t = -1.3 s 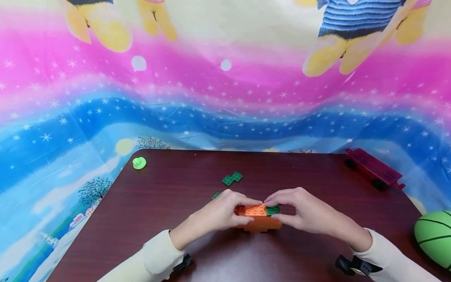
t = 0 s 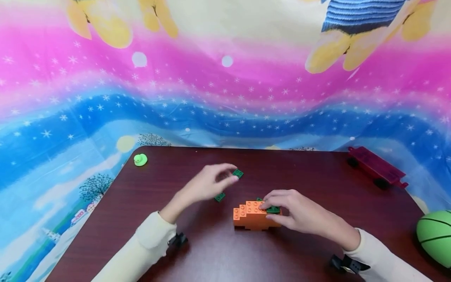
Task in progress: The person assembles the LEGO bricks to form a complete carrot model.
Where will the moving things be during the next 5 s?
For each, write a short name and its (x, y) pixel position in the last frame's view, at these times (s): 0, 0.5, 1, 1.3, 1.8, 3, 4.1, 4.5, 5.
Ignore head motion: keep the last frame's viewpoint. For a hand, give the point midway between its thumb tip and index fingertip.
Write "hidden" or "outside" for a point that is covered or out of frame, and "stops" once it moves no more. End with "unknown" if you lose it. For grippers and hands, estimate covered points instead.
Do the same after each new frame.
orange LEGO carrot body: (255, 216) (255, 217) (256, 217) (256, 218) (258, 223) (262, 230) (260, 221) stops
green square LEGO plate: (273, 210) (274, 210) (274, 210) (274, 210) (275, 213) (276, 220) (274, 210) stops
green square LEGO plate: (219, 197) (220, 194) (229, 189) (242, 198) (246, 212) (247, 217) (247, 208) stops
green square LEGO plate: (259, 200) (259, 200) (259, 200) (259, 200) (259, 200) (259, 200) (275, 181) (265, 193) (263, 206)
left hand: (235, 177) (220, 194) (230, 193) (243, 202) (247, 215) (250, 222) (250, 215) stops
right hand: (260, 215) (261, 216) (260, 216) (260, 216) (260, 217) (261, 200) (269, 185) (260, 197) (256, 212)

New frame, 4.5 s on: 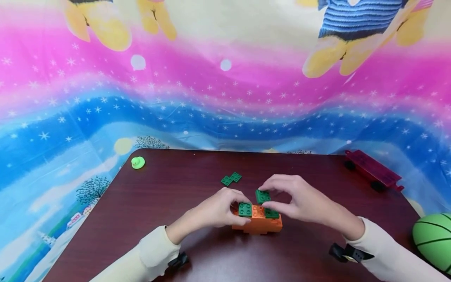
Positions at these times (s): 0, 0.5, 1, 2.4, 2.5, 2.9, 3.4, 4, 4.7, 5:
green square LEGO plate: (263, 197) (261, 210) stops
green square LEGO plate: (235, 177) (235, 177) (235, 177) (235, 177) (235, 177) (235, 177) (244, 181) (274, 183) (279, 205) (278, 205)
left hand: (247, 216) (248, 216) (247, 216) (249, 215) (249, 214) (248, 214) (248, 215) (258, 214) stops
right hand: (258, 200) (255, 215) (253, 215) (252, 204) (250, 195) (238, 177) (239, 184) (268, 191) (276, 216) (277, 216)

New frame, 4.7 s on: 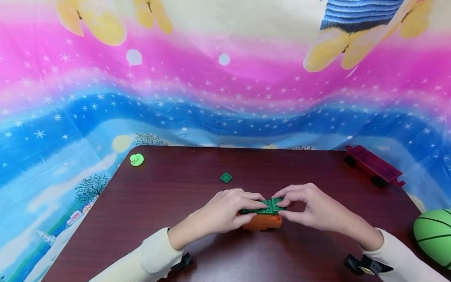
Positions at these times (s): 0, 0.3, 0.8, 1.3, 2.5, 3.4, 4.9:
orange LEGO carrot body: (260, 222) (260, 222) (260, 222) (254, 221) (252, 219) stops
green square LEGO plate: (245, 211) (245, 211) (245, 211) (244, 202) stops
green square LEGO plate: (226, 178) (226, 178) (226, 178) (226, 178) (228, 183) (237, 188) (236, 199)
left hand: (258, 212) (259, 212) (258, 212) (249, 196) (226, 184) (238, 190) (240, 203)
right hand: (276, 214) (277, 214) (276, 215) (260, 213) (249, 212) (250, 208) (250, 208)

